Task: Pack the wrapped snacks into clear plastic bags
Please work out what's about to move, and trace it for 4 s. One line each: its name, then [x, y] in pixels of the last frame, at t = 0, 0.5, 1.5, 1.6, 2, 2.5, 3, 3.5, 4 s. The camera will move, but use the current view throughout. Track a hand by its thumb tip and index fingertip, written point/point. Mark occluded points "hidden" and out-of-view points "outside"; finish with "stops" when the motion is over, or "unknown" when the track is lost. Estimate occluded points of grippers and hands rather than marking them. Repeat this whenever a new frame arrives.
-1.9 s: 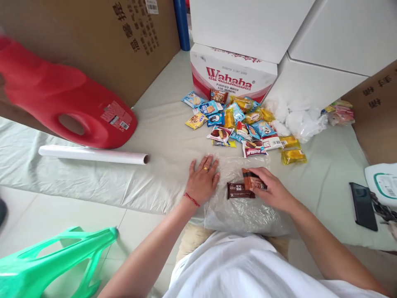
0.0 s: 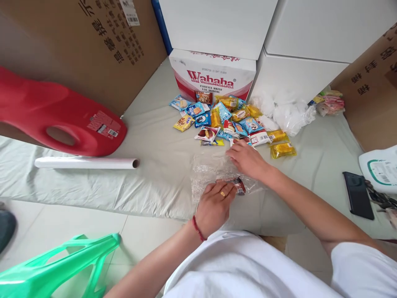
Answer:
brown wrapped snack packets: [237, 186] [236, 186] [227, 186] [226, 186] [227, 185] [226, 185] [220, 187] [232, 187] [233, 189]
clear plastic wrap sheet: [226, 175] [227, 174] [232, 184] [233, 184] [223, 184] [230, 185] [225, 186] [239, 188] [238, 190]
left hand: [227, 198]/[239, 192] [228, 190]/[234, 184] [216, 174]/[216, 170] [214, 171]/[215, 171] [188, 172]/[186, 172] [217, 177]/[209, 156] [210, 189]/[208, 190] [225, 186]/[231, 183] [228, 185]/[220, 175]
right hand: [233, 157]/[228, 156] [226, 157]/[226, 158] [234, 194]/[222, 193] [234, 194]/[222, 194] [235, 193]/[220, 195] [231, 196]/[220, 195] [227, 197]/[216, 193] [251, 180]/[248, 173] [250, 186]/[250, 188]

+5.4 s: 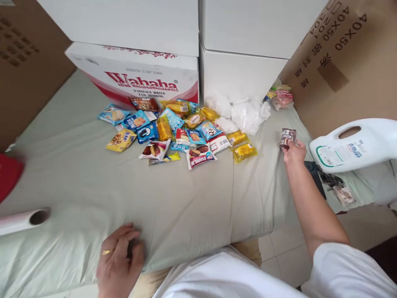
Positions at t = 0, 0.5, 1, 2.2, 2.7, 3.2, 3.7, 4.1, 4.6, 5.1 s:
brown wrapped snack packets: [288, 138] [286, 108] [279, 105] [284, 112] stops
clear plastic wrap sheet: [288, 138] [286, 108] [279, 105] [284, 112] stops
clear plastic wrap sheet: hidden hidden hidden [198, 186] [198, 196] [184, 193] [184, 200] [186, 218] [187, 212] [188, 206]
right hand: [289, 138]/[295, 139] [288, 110]/[289, 110] [287, 97]/[279, 107] [204, 195]/[208, 198] [197, 211]/[199, 214] [209, 203]/[206, 203] [203, 206]/[205, 205] [210, 215]/[214, 215] [204, 205]/[203, 210] [193, 209]/[197, 212]

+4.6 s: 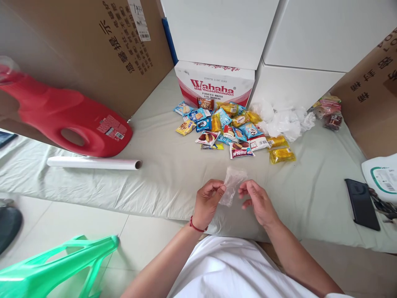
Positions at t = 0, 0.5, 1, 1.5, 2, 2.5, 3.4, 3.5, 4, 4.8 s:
clear plastic wrap sheet: [231, 185] [231, 182] [224, 192] [228, 181] [225, 178] [231, 181] [220, 182] [222, 187] [221, 183] [212, 194]
left hand: [227, 187]/[226, 189] [219, 184]/[220, 188] [209, 177]/[206, 183] [229, 187]/[226, 189] [229, 184]/[228, 188] [211, 175]/[208, 179] [191, 175]/[189, 179] [188, 176]/[186, 180] [191, 177]/[189, 182] [195, 183]/[198, 184]
right hand: [247, 182]/[242, 189] [237, 184]/[235, 190] [243, 190]/[246, 196] [241, 188]/[241, 194] [240, 191]/[237, 190] [253, 188]/[253, 193] [250, 183]/[252, 182] [255, 181]/[257, 180] [244, 187]/[247, 194] [227, 193]/[228, 195]

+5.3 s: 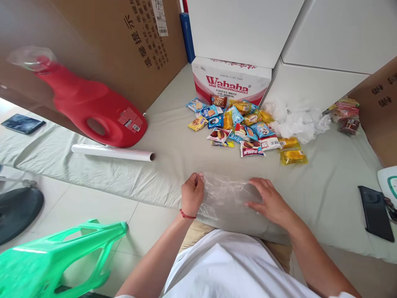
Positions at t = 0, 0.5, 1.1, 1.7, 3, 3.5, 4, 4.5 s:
clear plastic wrap sheet: [227, 197] [213, 199] [225, 205] [222, 195] [238, 192] [231, 185] [234, 186] [228, 186]
left hand: [202, 174]/[198, 187] [192, 181]/[197, 194] [198, 199]/[191, 183] [216, 177]/[213, 185] [216, 179]/[214, 164] [211, 163]/[207, 164] [218, 168]/[214, 159] [214, 168]/[210, 161]
right hand: [247, 202]/[246, 186] [229, 203]/[226, 186] [223, 170]/[226, 172] [224, 187]/[222, 178] [265, 164]/[263, 162] [219, 187]/[215, 178] [221, 185]/[216, 179] [222, 186]/[215, 179]

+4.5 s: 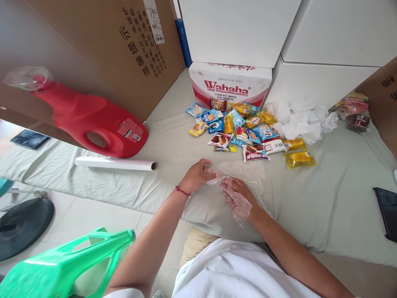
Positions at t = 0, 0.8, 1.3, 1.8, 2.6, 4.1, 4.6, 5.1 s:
clear plastic wrap sheet: [232, 194] [235, 192] [237, 194] [237, 194] [234, 191] [221, 192] [232, 189] [229, 189]
left hand: [217, 176]/[212, 167] [211, 177]/[205, 171] [210, 175]/[200, 174] [209, 178]/[207, 173] [198, 171]/[193, 166] [207, 165]/[202, 167] [217, 191]/[217, 190] [205, 185]/[206, 174]

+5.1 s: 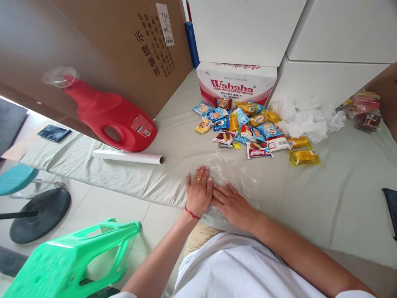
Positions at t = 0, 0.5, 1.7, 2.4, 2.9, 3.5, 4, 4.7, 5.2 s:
clear plastic wrap sheet: [232, 184] [242, 201] [254, 212] [249, 200] [242, 189] [240, 187] [236, 184] [236, 189] [234, 199]
left hand: [209, 179]/[210, 169] [207, 185]/[206, 170] [227, 205]/[224, 212] [238, 193]/[242, 189] [221, 167]/[216, 168] [215, 159]/[213, 163] [211, 156]/[207, 157] [218, 184]/[225, 184] [222, 183]/[226, 171]
right hand: [221, 206]/[206, 199] [269, 185]/[267, 174] [254, 189]/[255, 175] [252, 184]/[260, 167] [266, 185]/[278, 169] [235, 219]/[231, 217] [227, 212]/[225, 215] [213, 235]/[211, 235] [233, 179]/[231, 167]

